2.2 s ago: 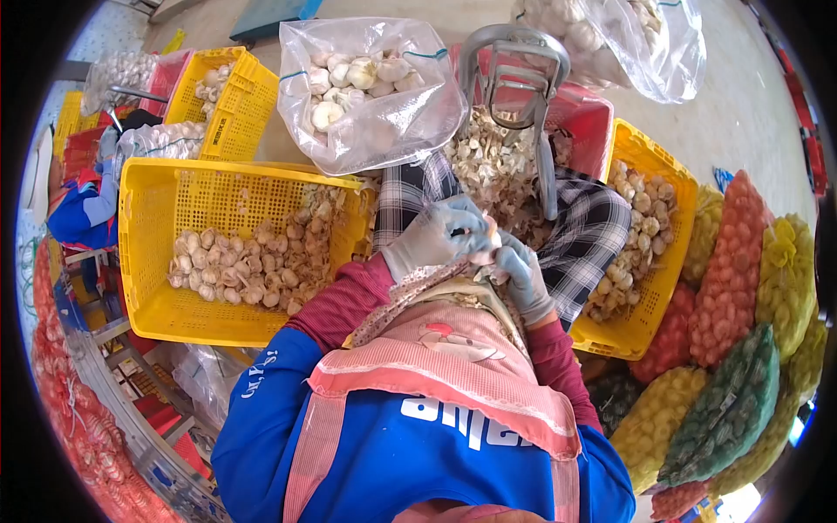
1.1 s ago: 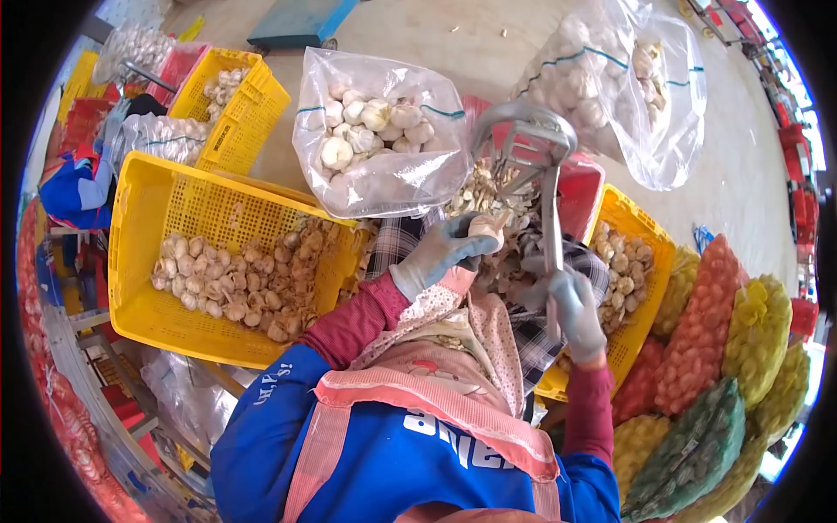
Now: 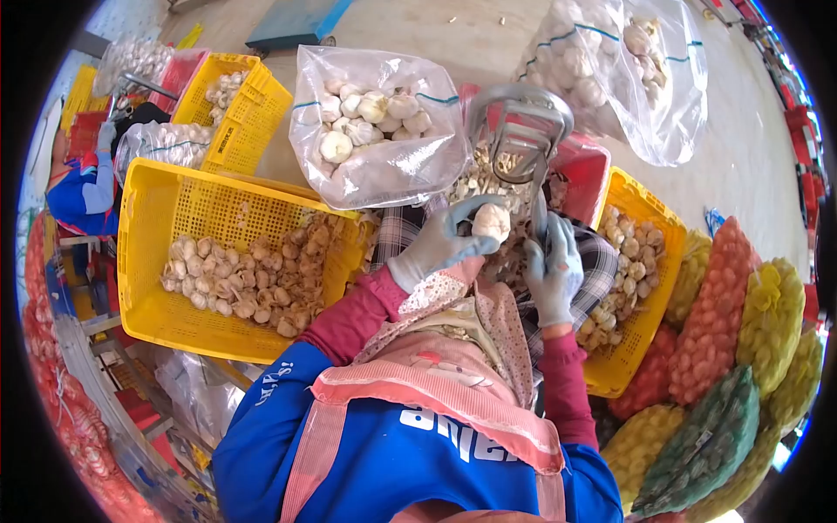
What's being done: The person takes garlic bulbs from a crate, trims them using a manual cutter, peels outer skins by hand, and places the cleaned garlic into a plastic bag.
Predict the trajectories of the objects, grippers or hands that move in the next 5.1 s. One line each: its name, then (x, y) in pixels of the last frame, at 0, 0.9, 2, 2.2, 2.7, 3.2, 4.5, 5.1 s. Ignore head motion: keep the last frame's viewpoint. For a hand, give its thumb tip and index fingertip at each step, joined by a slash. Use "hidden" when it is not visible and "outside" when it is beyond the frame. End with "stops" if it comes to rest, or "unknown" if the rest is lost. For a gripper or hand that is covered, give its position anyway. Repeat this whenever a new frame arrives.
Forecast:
garlic bulb: hidden hidden (304, 259) (307, 260) (467, 255) (496, 212) (522, 261) (513, 234)
garlic bulb: hidden hidden hidden (321, 275) hidden hidden (447, 300) (472, 273)
left hand: (497, 243)/(499, 202) (280, 247)/(282, 243) (315, 263)/(307, 256) (291, 263)/(316, 249) (465, 280)/(479, 235) (493, 225)/(497, 197) (475, 281)/(483, 262) (496, 249)/(514, 230)
right hand: (536, 240)/(556, 213) (460, 180)/(444, 180) (447, 249)/(446, 248) (420, 261)/(415, 247) (468, 280)/(489, 236) (548, 260)/(539, 244) (546, 263)/(510, 263) (507, 260)/(508, 257)

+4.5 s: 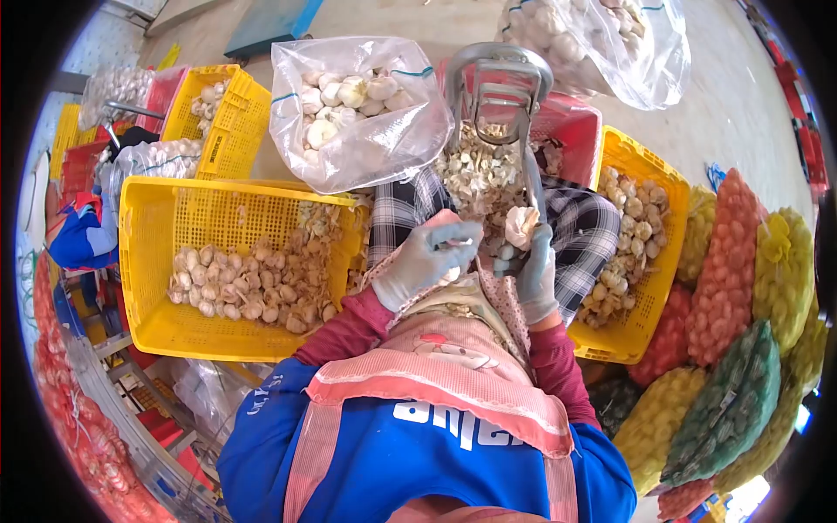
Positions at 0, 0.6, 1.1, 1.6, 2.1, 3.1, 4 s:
garlic bulb: (521, 226) (507, 198) (473, 169) (489, 166) (473, 234) hidden hidden
garlic bulb: (447, 273) (468, 241) (455, 223) (468, 213) (471, 217) (478, 224) (473, 242)
metal garlic cutter with lever: (500, 94) (500, 94) (490, 79) (509, 92) (500, 92) stops
left hand: (473, 250)/(479, 230) (489, 213)/(508, 194) (473, 200)/(473, 158) (488, 193)/(485, 164) (478, 250)/(489, 216) (466, 183)/(484, 168) (490, 262)/(477, 214)
right hand: (545, 225)/(509, 229) (505, 226)/(505, 223) (563, 208)/(534, 206) (521, 194)/(534, 165) (499, 226)/(498, 222) (467, 239)/(478, 207) (492, 219)/(489, 219)

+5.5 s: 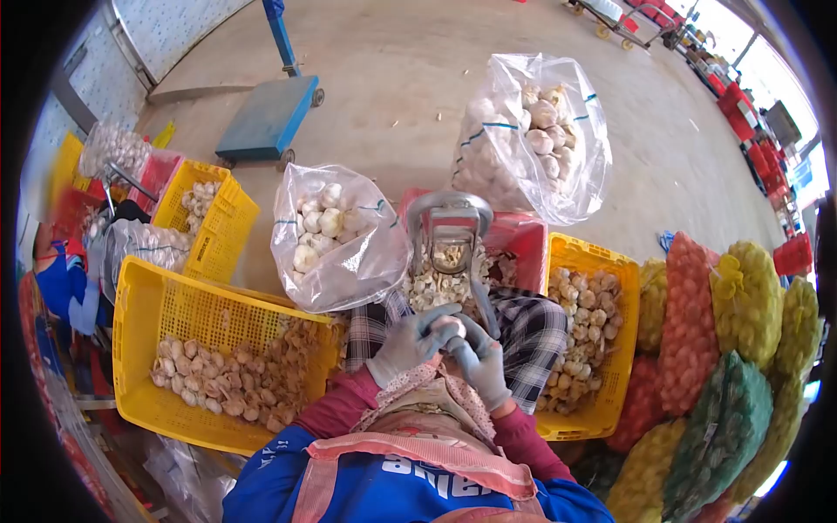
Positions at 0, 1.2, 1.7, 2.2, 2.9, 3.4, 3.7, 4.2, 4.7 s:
garlic bulb: (449, 328) (448, 290) (449, 288) (465, 348) (440, 334) hidden hidden hidden hidden
clear plastic bag of garlic: (337, 238) (337, 238) (337, 238) (337, 238) (337, 238) (331, 231) (327, 240) (319, 232) (319, 232)
left hand: (451, 334)/(449, 308) (452, 299)/(456, 288) (450, 292)/(457, 286) (456, 358)/(457, 364) (449, 358)/(443, 310) (298, 206)/(267, 180) (281, 213)/(272, 209) (203, 256)/(203, 244) (284, 342)/(277, 338)
right hand: (454, 339)/(458, 316) (503, 322)/(486, 323) (478, 309)/(475, 293) (462, 357)/(469, 330) (476, 327)/(456, 318) (412, 309)/(409, 289) (330, 187)/(340, 152) (333, 155)/(326, 132) (402, 342)/(397, 330)

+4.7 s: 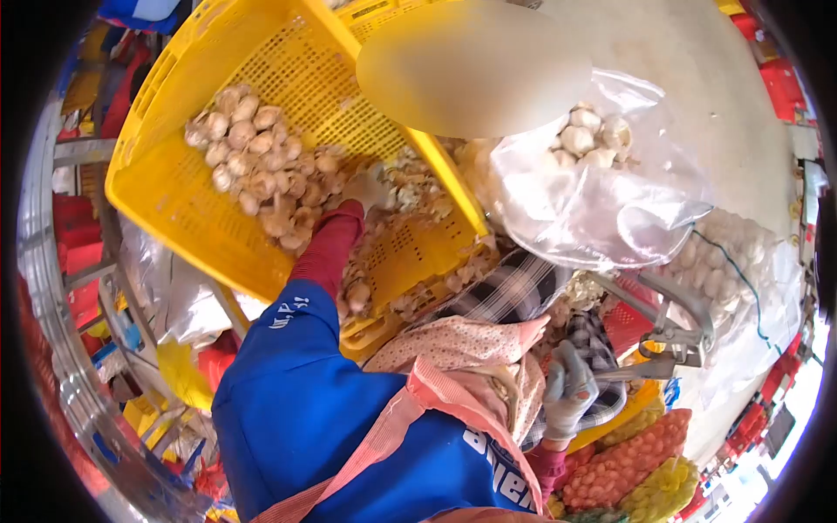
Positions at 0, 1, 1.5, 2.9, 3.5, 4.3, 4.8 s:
garlic bulb: hidden hidden (560, 371) (569, 382) (619, 346) (631, 359) (617, 357)
metal garlic cutter with lever: (674, 333) (674, 333) (674, 333) (674, 333) (681, 332) (693, 346) (671, 318)
left hand: (388, 181)/(379, 167) (384, 200)/(386, 204) (555, 400)/(587, 367) (568, 380)/(585, 356) (611, 364)/(626, 329) (627, 378)/(631, 357) (611, 375)/(619, 349)
right hand: (558, 359)/(565, 347) (539, 360)/(547, 344) (566, 369)/(560, 352) (577, 390)/(577, 376) (602, 401)/(598, 393) (611, 421)/(603, 410) (603, 370)/(627, 362)

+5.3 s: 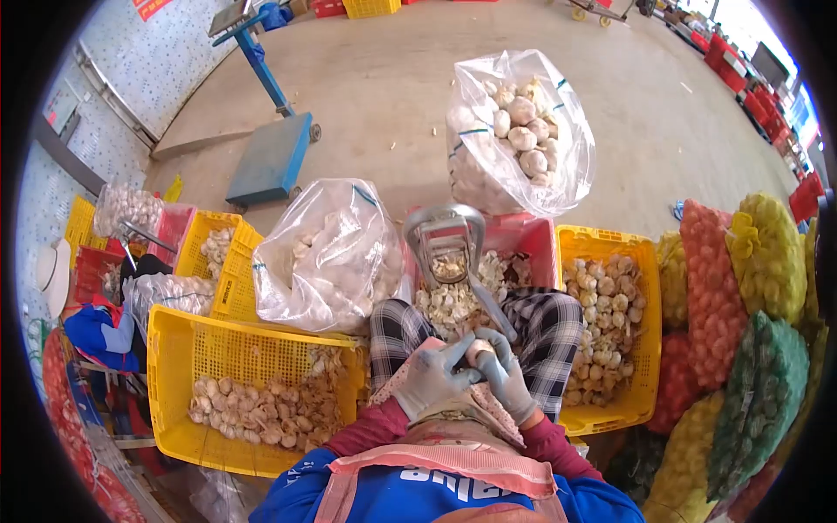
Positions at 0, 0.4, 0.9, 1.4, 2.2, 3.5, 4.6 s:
garlic bulb: (479, 352) (480, 373) (472, 384) (471, 379) (473, 372) (451, 370) (458, 350)
garlic bulb: hidden hidden (455, 406) (454, 401) (444, 392) (438, 403) (445, 388)
left hand: (482, 372)/(474, 335) (483, 378)/(486, 369) (470, 367)/(475, 387) (470, 366)/(479, 367) (456, 359)/(469, 356) (448, 377)/(456, 352) (462, 364)/(460, 329)
right hand: (483, 352)/(477, 334) (489, 364)/(485, 355) (483, 369)/(472, 363) (483, 359)/(470, 360) (475, 377)/(469, 370) (515, 338)/(505, 342) (492, 342)/(484, 334)

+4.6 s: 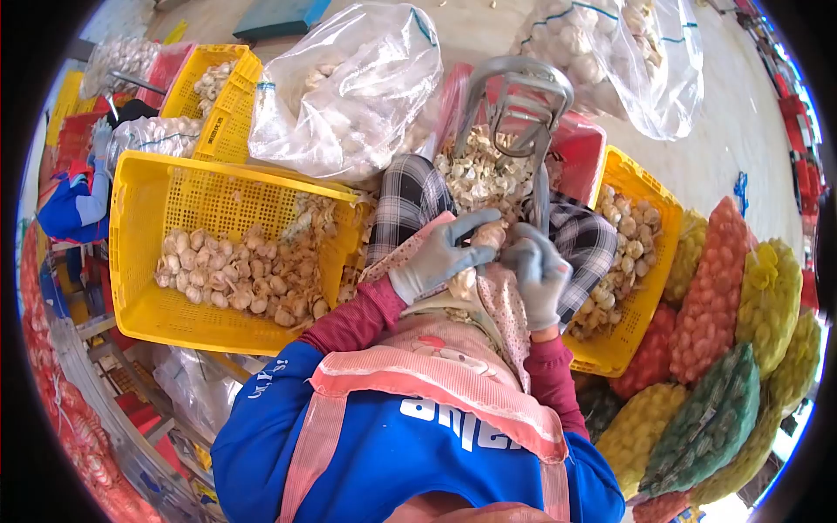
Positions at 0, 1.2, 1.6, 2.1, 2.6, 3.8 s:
garlic bulb: (488, 238) (345, 69) (340, 76) (700, 286) hidden hidden
garlic bulb: (462, 280) (362, 149) (343, 139) (573, 211) (522, 236) (501, 170)
left hand: (491, 257)/(495, 214) (380, 89)/(337, 42) (357, 94)/(329, 52) (623, 247)/(637, 148) (493, 253)/(501, 207) (507, 172)/(514, 173)
right hand: (532, 242)/(525, 230) (532, 209)/(532, 192) (531, 211)/(534, 188) (539, 243)/(556, 220) (534, 237)/(511, 229) (546, 229)/(535, 230)

